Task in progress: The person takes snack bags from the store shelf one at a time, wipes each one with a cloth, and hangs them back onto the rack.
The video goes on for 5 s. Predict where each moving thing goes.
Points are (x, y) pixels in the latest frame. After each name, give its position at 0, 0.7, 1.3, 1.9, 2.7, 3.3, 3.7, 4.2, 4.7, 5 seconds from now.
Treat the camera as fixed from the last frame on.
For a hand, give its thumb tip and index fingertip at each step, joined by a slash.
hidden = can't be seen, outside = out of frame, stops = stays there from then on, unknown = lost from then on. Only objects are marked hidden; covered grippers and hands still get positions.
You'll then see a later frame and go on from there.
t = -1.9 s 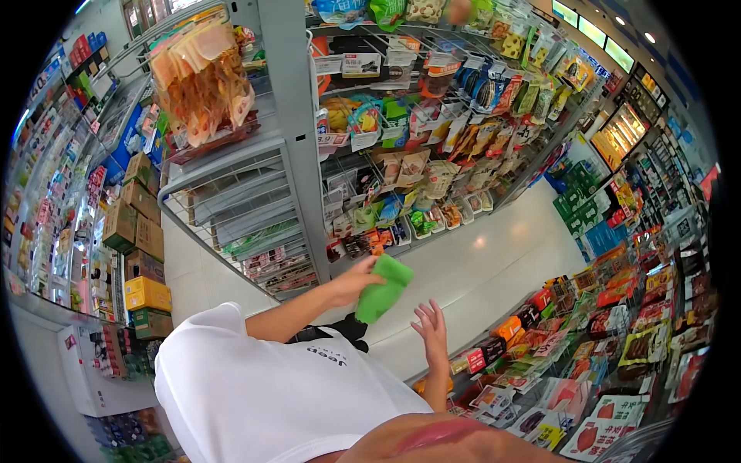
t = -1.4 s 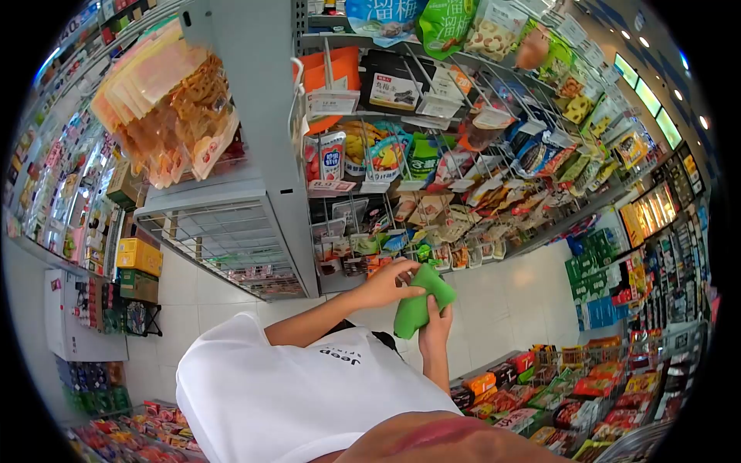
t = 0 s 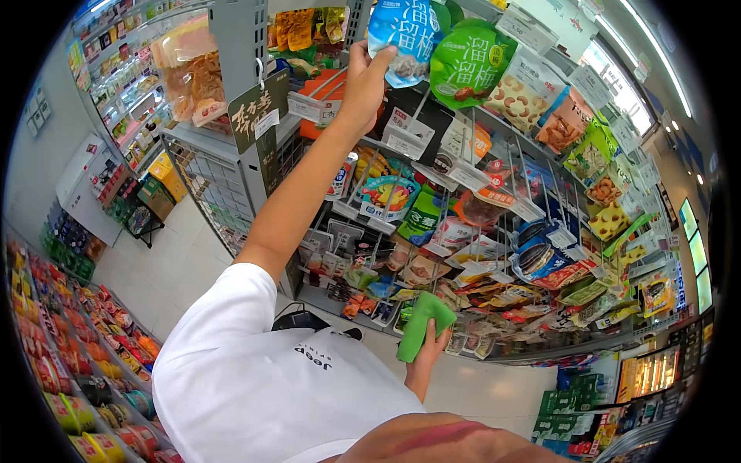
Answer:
green cleaning cloth: (424, 322) (405, 321) (441, 312) (369, 273) (361, 265) (351, 284) (378, 273) (399, 265) (402, 245) (393, 247)
round blue plum snack bag: (403, 37) (395, 61) (361, 263) (363, 280) (369, 266) (361, 250) (361, 249) (363, 259) (367, 266) (359, 253)
left hand: (390, 49)/(378, 41) (325, 65)/(358, 50) (329, 274)/(358, 258) (334, 298)/(362, 286) (337, 247)/(368, 254) (325, 233)/(357, 237) (324, 233)/(356, 235) (328, 246)/(359, 248) (336, 259)/(364, 260) (326, 247)/(358, 247)
right hand: (432, 321)/(436, 314) (413, 318)/(419, 311) (447, 311)/(453, 305) (376, 289)/(376, 264) (368, 281)/(357, 256) (361, 300)/(350, 278) (375, 290)/(377, 266) (398, 278)/(408, 255) (399, 264)/(408, 236) (393, 265)/(399, 239)

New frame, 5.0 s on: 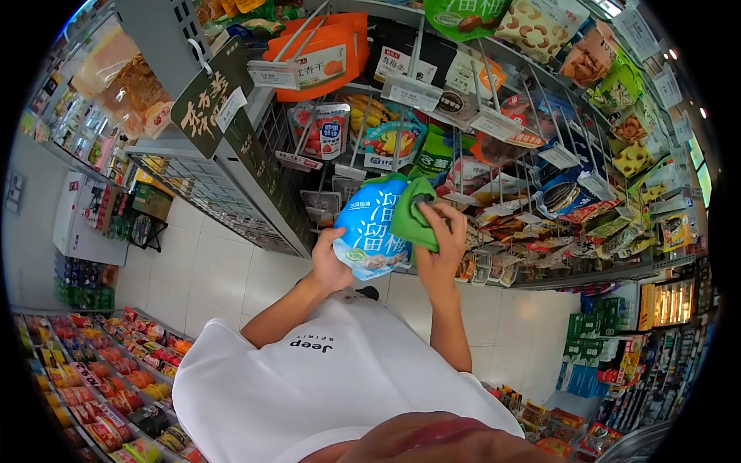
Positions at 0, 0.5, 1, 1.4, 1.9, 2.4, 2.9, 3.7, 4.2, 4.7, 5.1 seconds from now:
green cleaning cloth: (416, 214) (448, 226) (448, 245) (436, 242) (448, 250) (452, 253) (454, 256) (455, 269) (454, 275) (438, 272) (432, 278)
round blue plum snack bag: (377, 226) outside (401, 250) (348, 169) (347, 12) outside outside outside outside outside outside
round green plum snack bag: (465, 12) (465, 12) (465, 12) (465, 12) (465, 12) (465, 12) (465, 12) (465, 12) (465, 12) (465, 12) outside
left hand: (339, 226)/(374, 216) (334, 227)/(355, 207) (373, 245)/(377, 221) (307, 175)/(292, 136) (340, 1)/outside outside outside outside outside outside outside
right hand: (418, 233)/(422, 205) (452, 227)/(459, 213) (433, 226)/(428, 209) (440, 243)/(439, 226) (452, 252)/(452, 238) (457, 252)/(457, 240) (459, 256)/(458, 243) (459, 269)/(460, 256) (458, 274)/(459, 263) (442, 271)/(442, 259) (436, 279)/(436, 266)

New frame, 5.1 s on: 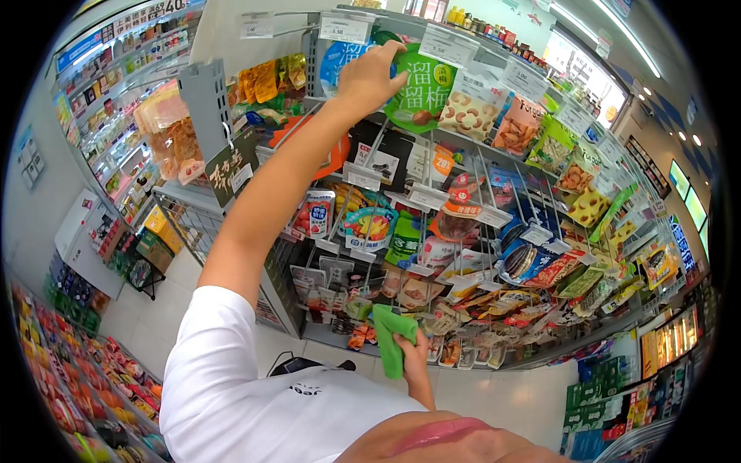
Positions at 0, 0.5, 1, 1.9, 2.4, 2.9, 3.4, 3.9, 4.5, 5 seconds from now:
green cleaning cloth: (391, 336) (385, 338) (384, 335) (379, 337) (404, 329) (426, 315) (413, 322) (369, 317) (388, 304) (357, 309)
round green plum snack bag: (420, 88) (421, 92) (422, 90) (414, 116) (398, 180) (376, 311) (362, 311) (363, 311) (365, 317) (367, 318)
left hand: (406, 73)/(399, 47) (410, 67)/(398, 52) (411, 68)/(398, 59) (387, 56)/(391, 61) (360, 111)/(370, 117) (349, 267)/(363, 270) (332, 290)/(358, 290) (343, 294)/(371, 295) (344, 300)/(371, 303) (346, 299)/(375, 305)
right hand: (395, 336)/(396, 325) (387, 338)/(388, 325) (387, 335)/(387, 323) (381, 338)/(383, 323) (408, 328)/(411, 316) (411, 317)/(413, 307) (412, 318)/(409, 312) (366, 331)/(378, 305) (382, 319)/(392, 294) (366, 319)/(364, 295)

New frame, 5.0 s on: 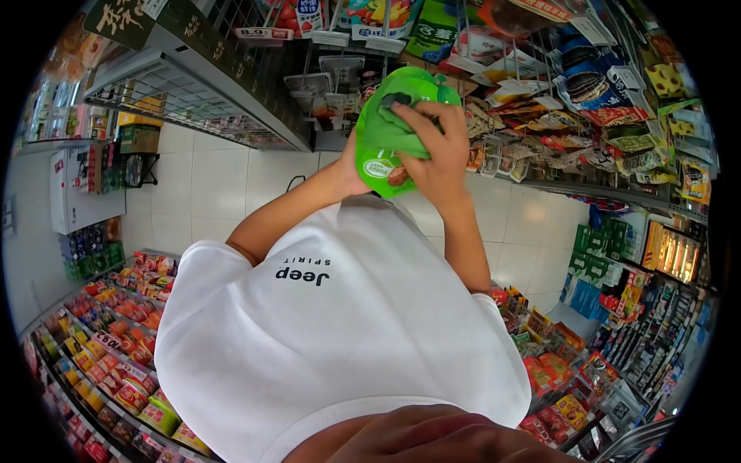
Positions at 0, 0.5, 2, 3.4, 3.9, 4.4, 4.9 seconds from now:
green cleaning cloth: (395, 123) (378, 136) (410, 131) (476, 134) (415, 91) (380, 106) (382, 123)
round green plum snack bag: (403, 130) (400, 116) (388, 107) (393, 97) (393, 110) (403, 101) (392, 90)
left hand: (371, 107)/(417, 113) (372, 98)/(410, 107) (370, 93)/(399, 83) (326, 75)/(386, 68) (342, 76)/(404, 76) (351, 70)/(410, 76) (337, 59)/(406, 61)
right hand: (409, 137)/(406, 101) (387, 152)/(375, 121) (398, 146)/(419, 110) (476, 137)/(487, 123) (417, 115)/(421, 78) (390, 129)/(374, 96) (387, 148)/(370, 127)

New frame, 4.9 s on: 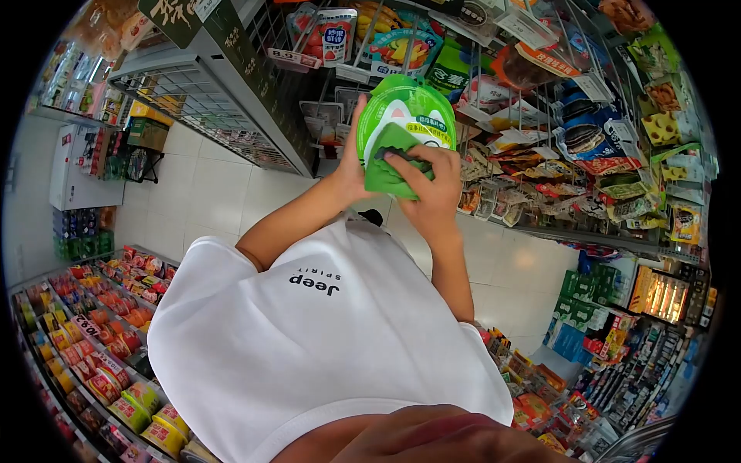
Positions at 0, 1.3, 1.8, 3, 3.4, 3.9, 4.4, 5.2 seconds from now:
green cleaning cloth: (394, 162) (439, 118) (434, 151) (449, 184) (454, 176) (467, 182) stops
round green plum snack bag: (405, 132) (409, 151) (405, 128) (436, 94) outside hidden hidden hidden
left hand: (360, 97)/(421, 107) (374, 105)/(433, 119) (362, 108)/(413, 107) (424, 97)/(347, 9) unknown
right hand: (394, 186)/(383, 165) (440, 143)/(443, 107) (416, 172)/(436, 142) (447, 162)/(450, 142) (457, 170)/(457, 156) (472, 176)/(472, 166) stops

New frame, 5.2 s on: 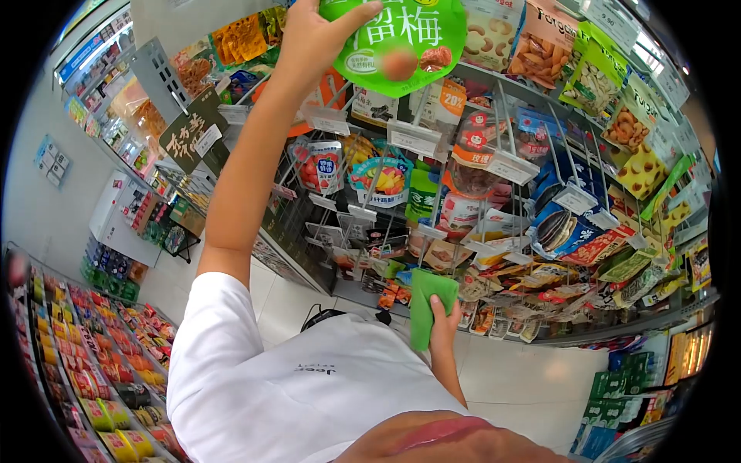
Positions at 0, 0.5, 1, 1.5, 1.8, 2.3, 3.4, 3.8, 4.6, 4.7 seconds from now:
green cleaning cloth: (430, 303) (428, 304) (431, 306) (427, 304) (428, 305) (425, 305) (435, 331) (420, 279) (377, 283) (388, 277)
round green plum snack bag: (394, 30) (387, 32) (395, 37) (361, 19) (361, 19) (361, 19) hidden hidden hidden hidden
white cashew snack bag: (489, 32) (489, 32) (489, 32) (483, 25) (477, 21) (470, 28) (426, 260) (411, 276) (400, 270) (396, 273)
left hand: (383, 10)/outside (385, 6)/outside (409, 18)/outside (467, 13)/outside (467, 10)/(461, 1) (453, 0)/outside (404, 261)/(419, 244) (402, 268)/(417, 267) (377, 251)/(402, 260) (376, 252)/(403, 261)
right hand: (433, 297)/(436, 289) (432, 299)/(435, 290) (433, 300)/(436, 292) (431, 297)/(433, 289) (432, 298)/(433, 290) (426, 295)/(428, 288) (462, 295)/(459, 290) (421, 292)/(426, 271) (387, 295)/(380, 271) (393, 291)/(388, 267)

